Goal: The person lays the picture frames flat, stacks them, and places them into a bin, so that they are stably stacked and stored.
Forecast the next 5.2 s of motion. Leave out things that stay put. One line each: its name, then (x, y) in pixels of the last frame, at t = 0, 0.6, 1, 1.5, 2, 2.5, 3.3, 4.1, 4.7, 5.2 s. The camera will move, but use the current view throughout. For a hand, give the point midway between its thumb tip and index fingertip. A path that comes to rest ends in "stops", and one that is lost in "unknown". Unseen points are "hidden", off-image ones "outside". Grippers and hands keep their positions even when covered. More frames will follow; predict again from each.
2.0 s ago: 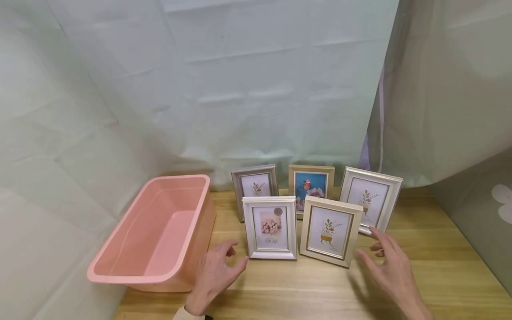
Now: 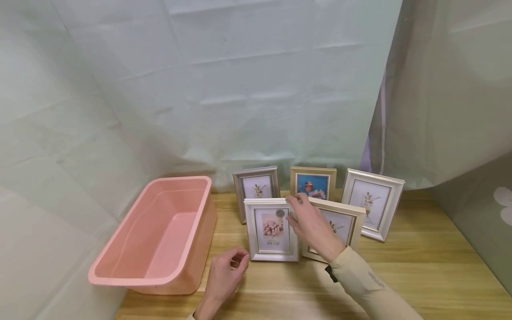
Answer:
white picture frame with pink bouquet print: (272, 230) (267, 235) (265, 238) (269, 241) (276, 247) (284, 245) (282, 248) (275, 256) (271, 261) (270, 263)
left hand: (240, 259) (237, 260) (231, 255) (225, 240) unknown
right hand: (278, 208) (272, 212) (275, 220) (294, 227) (308, 236) (316, 239) (308, 252) (296, 268) (288, 277) (288, 277)

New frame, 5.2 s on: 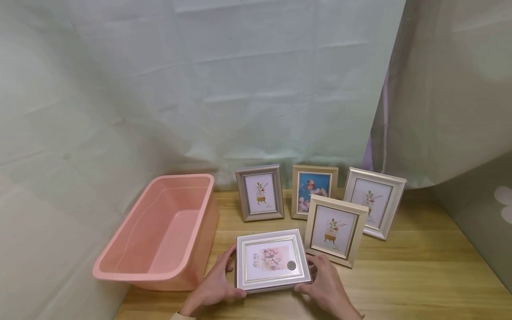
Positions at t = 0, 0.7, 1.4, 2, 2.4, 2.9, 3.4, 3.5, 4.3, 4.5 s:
right hand: (291, 275) (289, 277) (290, 278) (288, 279) (293, 274) (316, 247) (345, 224) (350, 219) (347, 215) (348, 215)

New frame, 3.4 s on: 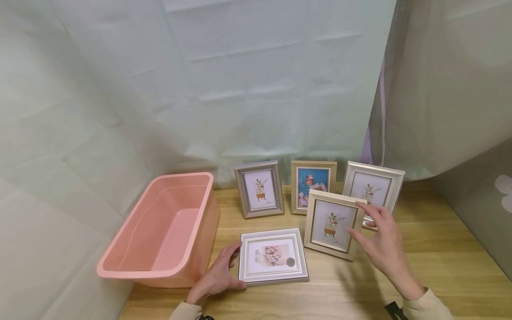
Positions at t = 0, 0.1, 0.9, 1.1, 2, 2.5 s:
left hand: (235, 265) (235, 266) (235, 266) (235, 266) (231, 255) (243, 249)
right hand: (343, 218) (349, 213) (346, 209) (346, 209) (346, 212) (355, 207)

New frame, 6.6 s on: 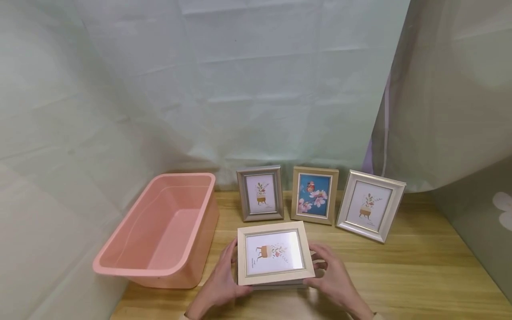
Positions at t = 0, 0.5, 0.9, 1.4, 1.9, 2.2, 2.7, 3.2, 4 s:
right hand: (295, 266) (289, 272) (288, 273) (289, 273) (288, 273) (289, 273) (293, 260) (284, 215) (265, 174)

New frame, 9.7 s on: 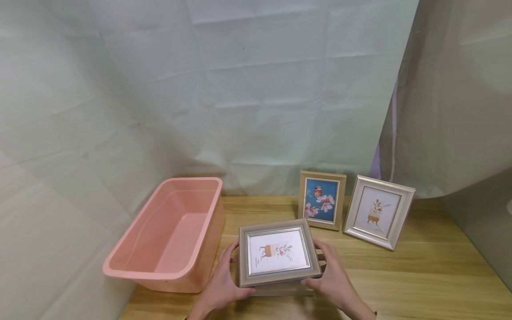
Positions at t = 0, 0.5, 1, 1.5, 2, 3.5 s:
grey metallic picture frame with plant print: (278, 252) (276, 260) stops
right hand: (298, 262) (296, 271) (294, 274) (294, 274) (298, 264) (328, 180)

